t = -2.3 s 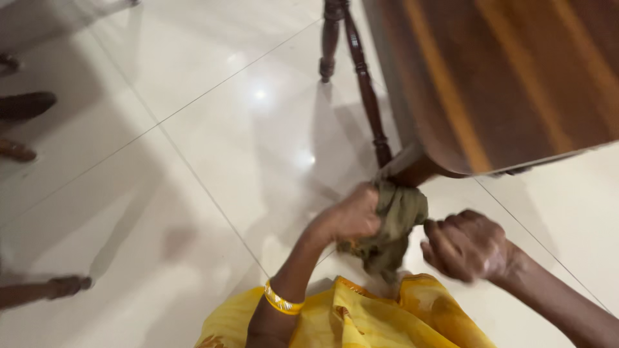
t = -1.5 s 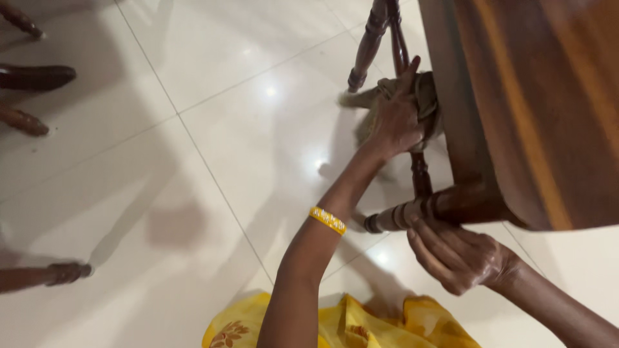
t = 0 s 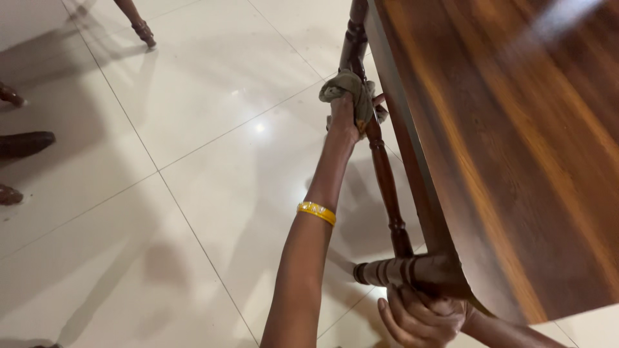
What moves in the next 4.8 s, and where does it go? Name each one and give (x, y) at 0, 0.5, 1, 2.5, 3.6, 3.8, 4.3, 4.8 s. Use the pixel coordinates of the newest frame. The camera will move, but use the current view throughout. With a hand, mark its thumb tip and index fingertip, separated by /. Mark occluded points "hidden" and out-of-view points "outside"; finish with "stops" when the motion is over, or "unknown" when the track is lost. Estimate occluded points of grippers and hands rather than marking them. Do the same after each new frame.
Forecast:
olive green cloth: (350, 95) (376, 136) (389, 211) (399, 200) (369, 15) outside (449, 234) (454, 218)
left hand: (350, 90)/(363, 84) (365, 122)/(383, 128) (393, 223)/(409, 227) (401, 219)/(408, 201) (384, 12)/(366, 26) (383, 10)/(372, 26) (460, 257)/(474, 235) (484, 223)/(482, 155)
right hand: (387, 294)/(388, 296) (382, 299)/(382, 295) (392, 309)/(390, 305) (430, 314)/(425, 310) (527, 248)/(523, 209) (531, 252)/(526, 210) (594, 265)/(559, 222) outside/(596, 195)

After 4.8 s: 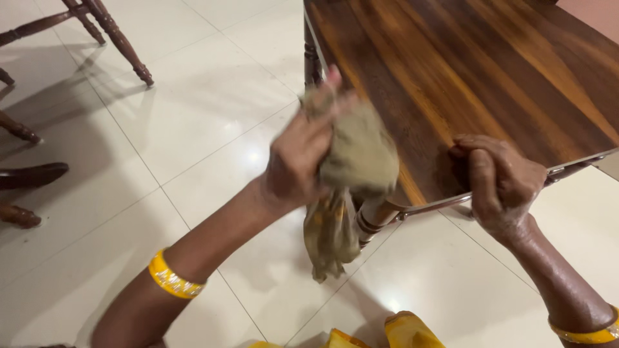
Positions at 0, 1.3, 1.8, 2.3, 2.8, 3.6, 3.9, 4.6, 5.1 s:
olive green cloth: (348, 164) (396, 48) (398, 142) (277, 165) (297, 174) (305, 139) (400, 49) (376, 110) (605, 75)
left hand: (370, 166)/(354, 119) (422, 67)/(441, 33) (396, 182)/(422, 171) (260, 134)/(256, 134) (285, 153)/(293, 135) (262, 111)/(273, 104) (335, 108)/(336, 58) (325, 91)/(316, 72) (374, 86)/(333, 54)
right hand: (483, 146)/(465, 145) (509, 134)/(496, 138) (555, 140)/(534, 144) (426, 215)/(424, 213) (303, 230)/(315, 181) (344, 163)/(339, 149) (408, 96)/(405, 66) (369, 126)/(361, 78) (599, 68)/(611, 62)

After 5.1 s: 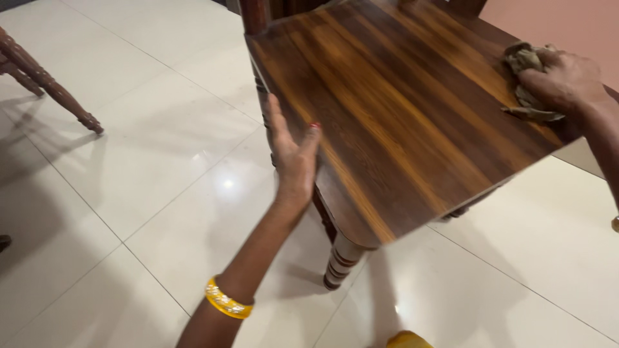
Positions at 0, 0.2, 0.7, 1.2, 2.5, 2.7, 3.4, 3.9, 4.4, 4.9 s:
olive green cloth: (527, 79) (499, 69) (307, 46) (331, 126) (380, 195) (497, 107) (370, 66) (356, 141) (473, 79) (338, 178)
left hand: (319, 127)/(268, 97) (326, 126)/(277, 94) (315, 123)/(273, 100) (320, 151)/(262, 90) (367, 188)/(360, 102) (374, 200)/(376, 156) (385, 208)/(362, 124) (367, 280)/(363, 225) (371, 316)/(375, 255) (374, 290)/(378, 228)
right hand: (520, 74)/(528, 67) (488, 55)/(503, 62) (293, 43)/(292, 39) (346, 170)/(323, 132) (408, 233)/(378, 199) (509, 134)/(498, 120) (361, 77)/(356, 61) (393, 181)/(358, 136) (477, 97)/(475, 79) (375, 203)/(342, 162)

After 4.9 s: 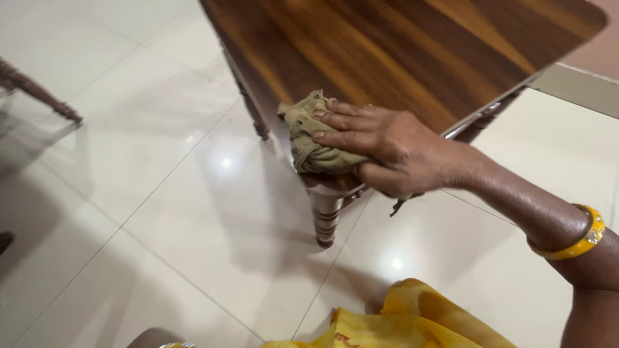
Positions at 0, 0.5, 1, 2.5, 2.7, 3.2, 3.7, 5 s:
olive green cloth: (319, 140) (520, 12) (374, 119) (472, 134) (376, 210) (353, 198) hidden (326, 216)
left hand: (359, 256)/(360, 191) (320, 131)/(317, 80) (322, 126)/(327, 88) (273, 126)/(226, 99) (262, 160)/(242, 129) (281, 169)/(295, 154) (281, 168)/(312, 165) (273, 174)/(288, 158)
right hand: (362, 164)/(322, 122) (527, 33)/(514, 10) (412, 147)/(380, 109) (480, 169)/(484, 143) (399, 213)/(397, 199) (339, 174)/(336, 163) (380, 160)/(386, 158) (353, 207)/(335, 182)

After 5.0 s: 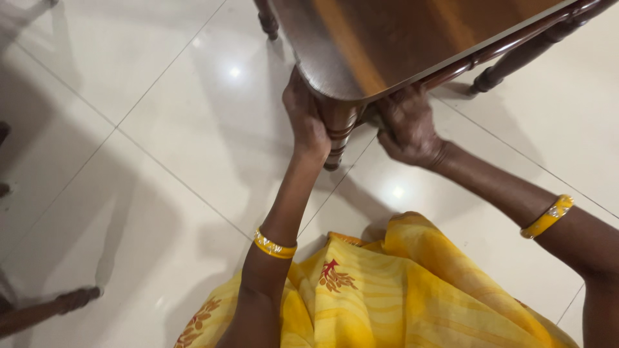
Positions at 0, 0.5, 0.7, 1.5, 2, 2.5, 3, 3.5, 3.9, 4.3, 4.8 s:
olive green cloth: (374, 116) (355, 127) (380, 140) (460, 161) stops
wooden chair with striped seat: (411, 19) (411, 19) (411, 19) outside outside outside outside outside outside outside outside
left hand: (301, 72)/(319, 57) (283, 110)/(262, 57) (285, 120)/(249, 51) (349, 130)/(388, 79) (377, 119)/(410, 38) (315, 110)/(347, 22) (145, 69)/outside outside (11, 20)/outside outside (210, 62)/(191, 41)
right hand: (384, 126)/(372, 93) (373, 119)/(368, 104) (402, 149)/(392, 130) outside/(546, 9) outside outside outside outside (352, 63)/(323, 66) (313, 135)/(277, 126) outside

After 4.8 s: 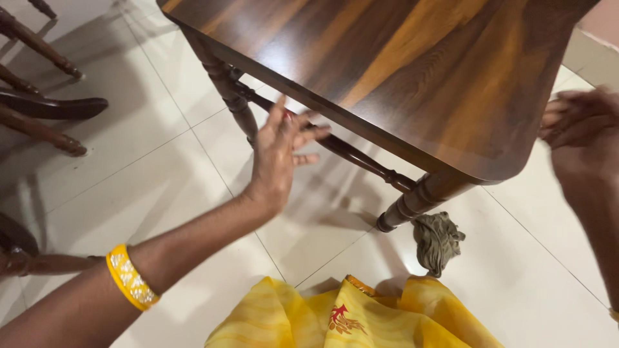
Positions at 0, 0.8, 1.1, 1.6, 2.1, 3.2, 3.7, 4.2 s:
olive green cloth: (437, 242) (437, 242) (437, 242) (437, 242) (437, 242) (437, 242) (437, 242) (473, 245)
wooden chair with striped seat: (406, 48) (411, 30) (370, 9) (322, 9) outside outside (299, 33) (303, 29)
left hand: (287, 109)/(280, 91) (338, 90)/(342, 108) (252, 62)/(269, 77) (157, 20)/(171, 26) (116, 41)/(95, 2) (293, 114)/(299, 84) (318, 107)/(312, 83) (529, 165)/(548, 138)
right hand: (591, 96)/(562, 111) (556, 105)/(547, 112) (459, 97)/(455, 109) (276, 89)/(252, 106) (337, 96)/(323, 95) (500, 38)/(470, 46) (492, 86)/(491, 69) (469, 251)/(473, 246)

